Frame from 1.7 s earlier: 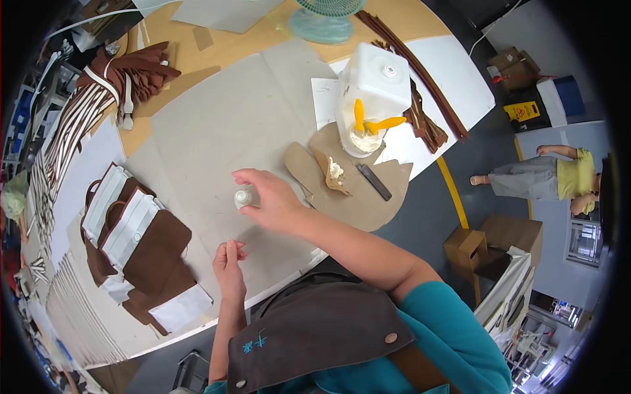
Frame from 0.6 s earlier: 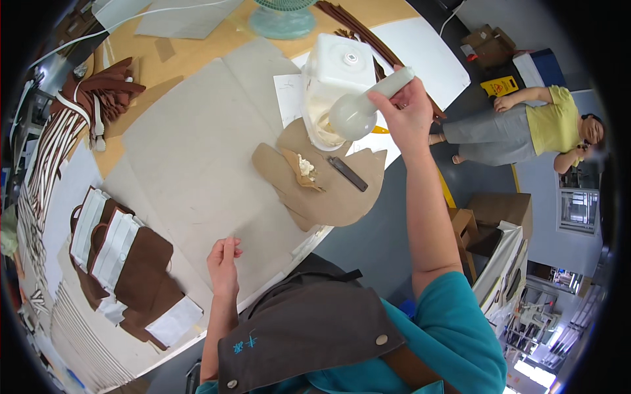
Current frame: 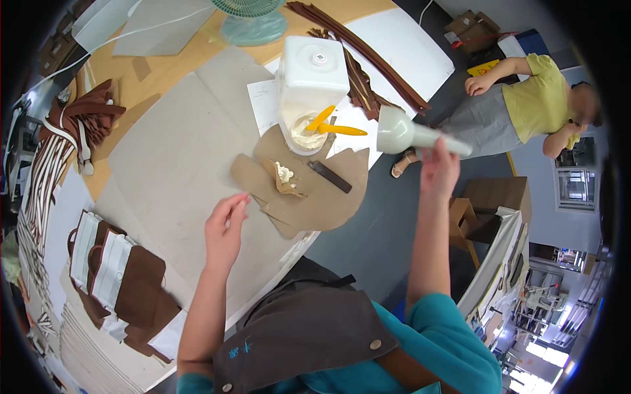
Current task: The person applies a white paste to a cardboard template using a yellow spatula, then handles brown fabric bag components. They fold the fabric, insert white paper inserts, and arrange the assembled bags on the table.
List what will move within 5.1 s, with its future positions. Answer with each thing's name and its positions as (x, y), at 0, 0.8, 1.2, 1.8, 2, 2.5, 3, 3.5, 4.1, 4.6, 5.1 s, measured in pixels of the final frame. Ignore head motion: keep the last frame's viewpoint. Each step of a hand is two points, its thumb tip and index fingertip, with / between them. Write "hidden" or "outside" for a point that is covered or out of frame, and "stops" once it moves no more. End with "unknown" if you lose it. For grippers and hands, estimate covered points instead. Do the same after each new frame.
translucent cone-shaped glue pot cap: (412, 135) (340, 109) (315, 122) (311, 122) (312, 119) (311, 126) stops
left hand: (244, 204)/(247, 195) (298, 123)/(295, 104) (288, 161)/(288, 152) (271, 223)/(274, 237) (264, 220)/(270, 227) (245, 219)/(242, 203) (250, 287)/(259, 273) (197, 369)/(198, 359) outside outside outside/(170, 390)
right hand: (440, 139)/(445, 133) (364, 103)/(383, 88) (319, 114)/(335, 91) (310, 114)/(327, 93) (315, 121)/(329, 96) (240, 234)/(232, 231) (220, 230)/(213, 245) (173, 352)/(190, 359) outside outside outside

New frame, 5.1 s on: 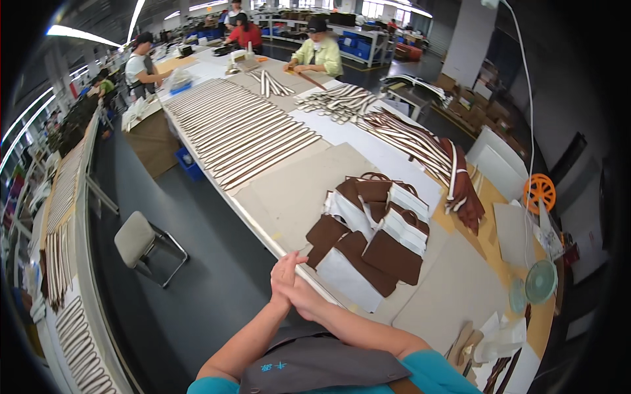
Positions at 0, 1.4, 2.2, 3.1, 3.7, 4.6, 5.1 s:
brown leather bag panel with handle: hidden hidden hidden hidden hidden (331, 215) (308, 193)
left hand: (291, 261)/(296, 257) (348, 268)/(350, 266) (269, 219)/(268, 225) (351, 201)/(350, 203) (353, 192)/(344, 194) (322, 204)/(320, 211) (293, 175)/(294, 175)
right hand: (274, 281)/(272, 270) (360, 247)/(350, 256) (409, 298)/(411, 298) (378, 240)/(399, 228) (368, 232)/(399, 216) (364, 240)/(365, 234) (373, 254)/(374, 252)

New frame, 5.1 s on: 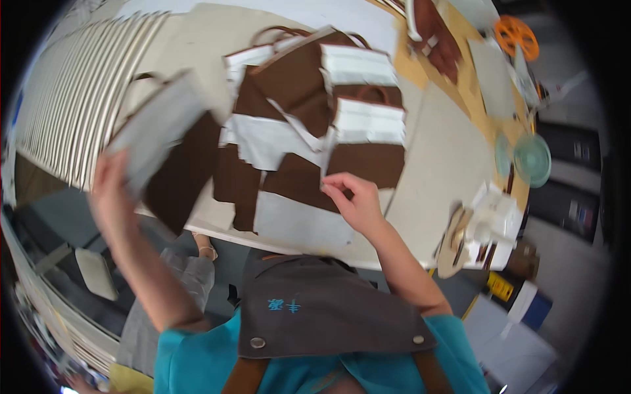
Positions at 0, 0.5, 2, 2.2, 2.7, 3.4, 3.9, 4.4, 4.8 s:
brown leather bag panel with handle: (170, 148) (394, 170) (398, 191) (395, 187) (398, 187) (410, 195) (410, 195) (424, 178) (435, 166)
brown leather bag panel with handle: (366, 144) (366, 144) (366, 144) (366, 144) (366, 144) (366, 144) (366, 144) (370, 147) (397, 190)
left hand: (126, 155)/(129, 150) (419, 238)/(422, 236) (405, 225)/(417, 215) (400, 229)/(413, 215) (402, 228)/(414, 213) (391, 219)/(398, 231) (341, 190)/(338, 186) (351, 156)/(338, 157) (414, 234)/(412, 230)
right hand: (324, 189)/(323, 182) (464, 201)/(439, 172) (438, 203)/(436, 203) (427, 229)/(435, 218) (393, 260)/(403, 238) (389, 233)/(385, 234) (431, 206)/(436, 202) (467, 171)/(471, 170) (463, 185)/(435, 174)

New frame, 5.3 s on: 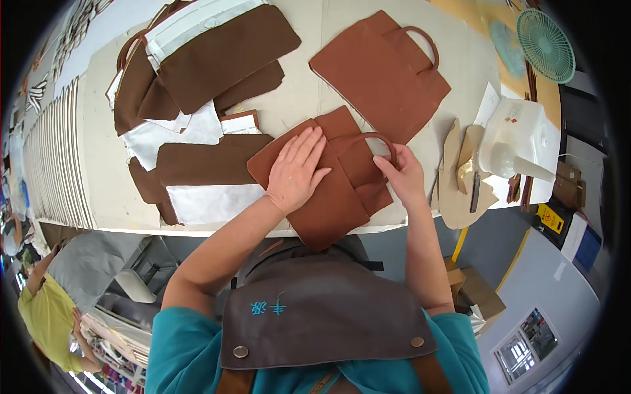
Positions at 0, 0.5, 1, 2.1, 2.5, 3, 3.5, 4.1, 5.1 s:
brown leather bag panel with handle: (323, 177) (323, 176) (327, 180) (310, 136) (309, 132) (336, 167) (347, 168) (330, 151) (356, 72)
left hand: (326, 169)/(323, 138) (327, 160)/(313, 125) (317, 136)/(308, 137) (345, 190)/(357, 182) (349, 200)/(363, 190) (320, 124)/(315, 120) (318, 115)/(316, 128) (259, 102)/(268, 110) (377, 130)/(387, 112)
right hand: (377, 158)/(384, 147) (380, 156)/(384, 150) (390, 153)/(386, 148) (369, 140)/(383, 119) (369, 137)/(382, 121) (399, 164)/(403, 144) (400, 160)/(401, 141) (375, 176)/(370, 164) (432, 105)/(398, 100)

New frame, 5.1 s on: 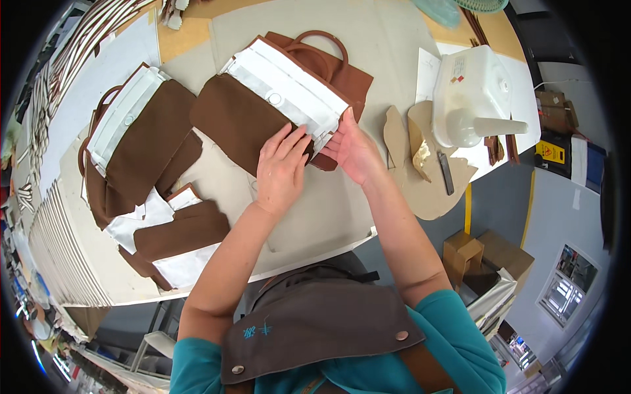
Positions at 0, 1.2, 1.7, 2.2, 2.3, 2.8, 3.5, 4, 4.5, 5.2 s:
brown leather bag panel with handle: (268, 106) (280, 105) (307, 104) (314, 102) (308, 104) (312, 109) (252, 164) (261, 226) stops
left hand: (304, 157)/(307, 135) (303, 171)/(291, 143) (252, 191)/(247, 180) (250, 125)/(248, 118) (253, 92)/(248, 84) (274, 76)/(270, 74) (295, 145)/(297, 138) (286, 214)/(288, 211) (291, 223)/(291, 221) (292, 222)/(292, 218)
right hand: (352, 106)/(321, 114) (340, 107)/(338, 106) (360, 109)/(359, 109) (362, 107)/(362, 107) (362, 107)/(362, 107) (359, 110)/(358, 107) (316, 209)/(307, 209) (317, 212)/(320, 194) (311, 221)/(320, 217) (318, 226)/(319, 214)

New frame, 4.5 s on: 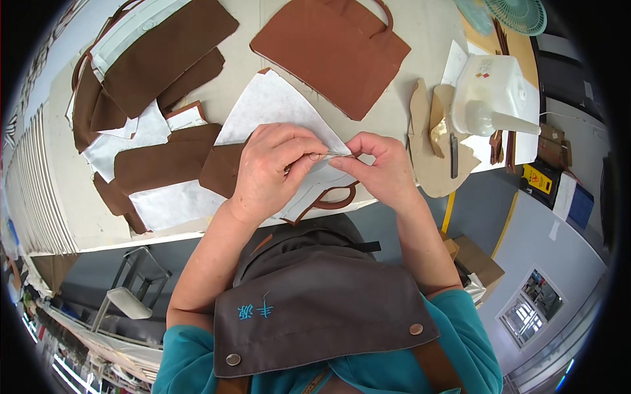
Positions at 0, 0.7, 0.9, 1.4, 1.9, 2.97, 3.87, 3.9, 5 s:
brown leather bag panel with handle: (279, 158) (283, 157) (284, 158) (279, 164) (272, 172) (277, 149) (270, 140) (266, 136) (258, 73)
left hand: (315, 157)/(319, 152) (317, 156)/(319, 151) (315, 157)/(318, 151) (316, 173)/(326, 169) (320, 181)/(329, 180) (261, 106)/(250, 109) (247, 143)/(236, 133) (243, 143)/(230, 129) (232, 293)/(232, 291)
right hand: (335, 161)/(343, 159) (343, 167)/(345, 154) (346, 166)/(346, 153) (342, 175)/(341, 162) (344, 179)/(339, 161) (332, 140)/(325, 129) (331, 99)/(326, 93) (336, 88)/(330, 82) outside

